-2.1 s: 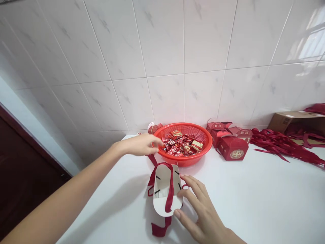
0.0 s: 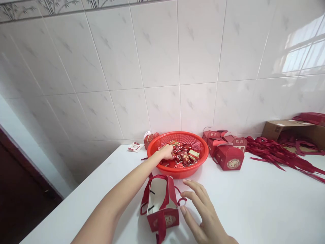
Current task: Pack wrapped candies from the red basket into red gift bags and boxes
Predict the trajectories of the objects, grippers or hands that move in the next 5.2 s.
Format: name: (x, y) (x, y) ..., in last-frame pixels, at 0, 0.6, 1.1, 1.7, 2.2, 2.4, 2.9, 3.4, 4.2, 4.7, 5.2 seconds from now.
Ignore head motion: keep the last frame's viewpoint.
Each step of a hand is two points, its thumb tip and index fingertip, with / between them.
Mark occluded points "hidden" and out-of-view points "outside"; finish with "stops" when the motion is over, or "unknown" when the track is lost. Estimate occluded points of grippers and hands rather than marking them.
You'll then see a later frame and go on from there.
few red wrapped candies: (173, 155) (203, 178) (204, 177) (200, 182) (200, 181) (199, 181) (199, 182) (198, 183) (198, 184) stops
small wrapped candy: hidden hidden hidden hidden hidden hidden hidden (169, 149) (177, 149) (158, 172) (153, 204)
left hand: (169, 159)/(172, 159) (196, 179)/(202, 187) (191, 159)/(190, 163) (179, 170)/(182, 167) (178, 156)/(179, 151) (179, 153)/(180, 146) (179, 149)/(173, 152) (168, 151)/(170, 151) (177, 152)/(172, 154) (164, 184)/(163, 184) (163, 174)/(169, 172)
right hand: (185, 207)/(181, 199) (200, 177)/(195, 168) (197, 179)/(201, 190) (194, 184)/(195, 189) (194, 183)/(197, 187) (193, 183)/(196, 188) (193, 184)/(196, 188) (192, 185)/(195, 189) (192, 185)/(197, 189) (191, 189)/(196, 194) (190, 188)/(197, 192)

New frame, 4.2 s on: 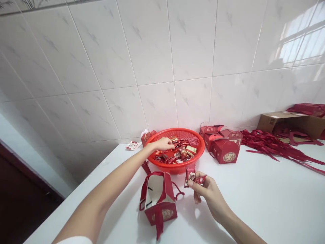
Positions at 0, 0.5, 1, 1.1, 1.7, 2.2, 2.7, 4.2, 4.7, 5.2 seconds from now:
red gift box with ribbon: (160, 199) (160, 199) (160, 199) (160, 199) (160, 206) (158, 208) (158, 205) (166, 216) (169, 216) (171, 213)
few red wrapped candies: (193, 178) (192, 181) (192, 179) (192, 178) (157, 184) (149, 201) stops
small wrapped candy: (173, 146) (153, 170) (149, 200) (149, 200) hidden hidden hidden hidden hidden hidden
left hand: (174, 148)/(169, 151) (160, 181)/(160, 181) (159, 171)/(165, 169) (155, 177)/(159, 175) (139, 195)/(153, 181) (141, 193)/(154, 181) (141, 190)/(155, 177) (134, 163)/(137, 161) (129, 182)/(132, 184) (151, 212)/(155, 198)
right hand: (188, 180)/(193, 184) (186, 184)/(193, 188) (186, 183)/(193, 186) (185, 181)/(192, 182) (151, 183)/(157, 180) (141, 186)/(147, 181) (160, 204)/(159, 196) (185, 188)/(178, 193) (202, 216)/(201, 235) (191, 205)/(190, 197)

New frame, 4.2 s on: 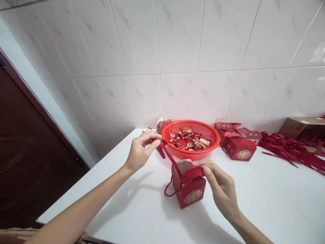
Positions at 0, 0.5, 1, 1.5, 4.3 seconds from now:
red gift box with ribbon: (188, 184) (189, 185) (189, 185) (187, 186) (268, 151)
left hand: (160, 141)/(162, 140) (155, 156)/(156, 158) (171, 182)/(173, 173) (183, 179)/(178, 174) unknown
right hand: (204, 168)/(196, 171) (222, 189)/(219, 202) (207, 182)/(207, 177) (187, 187)/(187, 181) (204, 188)/(196, 183)

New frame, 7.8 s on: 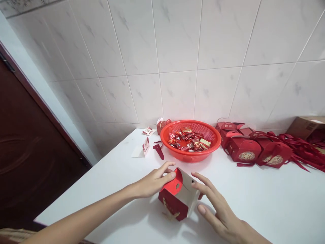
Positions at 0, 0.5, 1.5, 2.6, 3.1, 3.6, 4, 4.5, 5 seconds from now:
red gift box with rope handle: (179, 195) (176, 199) (175, 188) (196, 195) stops
handful of red and white candy packets: hidden hidden hidden hidden hidden hidden (188, 147) (188, 134) (186, 131)
left hand: (176, 173)/(177, 166) (184, 192)/(183, 194) (166, 206)/(175, 157) (193, 155)/(196, 154) (183, 159)/(186, 154) unknown
right hand: (199, 206)/(190, 188) (200, 200)/(189, 192) (196, 207)/(193, 174) (217, 201)/(203, 182) (216, 192)/(208, 173) (216, 188)/(206, 172) (216, 188)/(207, 173) (216, 186)/(208, 173) (217, 181)/(208, 173)

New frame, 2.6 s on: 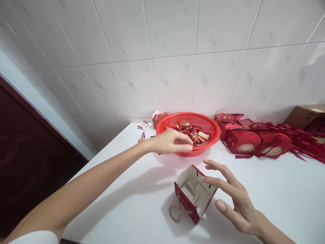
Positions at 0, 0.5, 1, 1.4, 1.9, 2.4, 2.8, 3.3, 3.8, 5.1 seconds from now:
handful of red and white candy packets: hidden hidden hidden (185, 141) (185, 127) (183, 124) (181, 131) (181, 129) (208, 157) (213, 156)
left hand: (191, 150)/(194, 149) (180, 153)/(184, 148) unknown
right hand: (218, 200)/(202, 180) (216, 189)/(207, 170) (215, 185)/(205, 168) (216, 185)/(206, 169) (216, 183)/(207, 169) (217, 177)/(207, 168) (216, 172)/(206, 167) (215, 167)/(205, 165) (220, 156)/(205, 160) (223, 156)/(219, 154)

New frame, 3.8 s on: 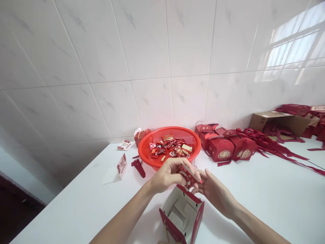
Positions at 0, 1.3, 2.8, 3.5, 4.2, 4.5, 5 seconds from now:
red gift box with rope handle: (182, 216) (182, 216) (184, 196) (184, 199) (184, 199) (182, 197) (177, 195)
handful of red and white candy packets: (190, 174) (195, 171) (179, 188) (177, 198) stops
left hand: (188, 185)/(194, 178) (192, 177)/(189, 169) (169, 174)/(177, 173) (176, 201)/(182, 184) (165, 165)/(171, 157) (161, 156)/(162, 154) (161, 166)/(165, 165)
right hand: (203, 169)/(190, 177) (205, 169)/(202, 167) (187, 180)/(182, 171) (182, 183)/(177, 179) (194, 186)/(189, 182) (194, 189)/(188, 180) (187, 198)/(182, 188)

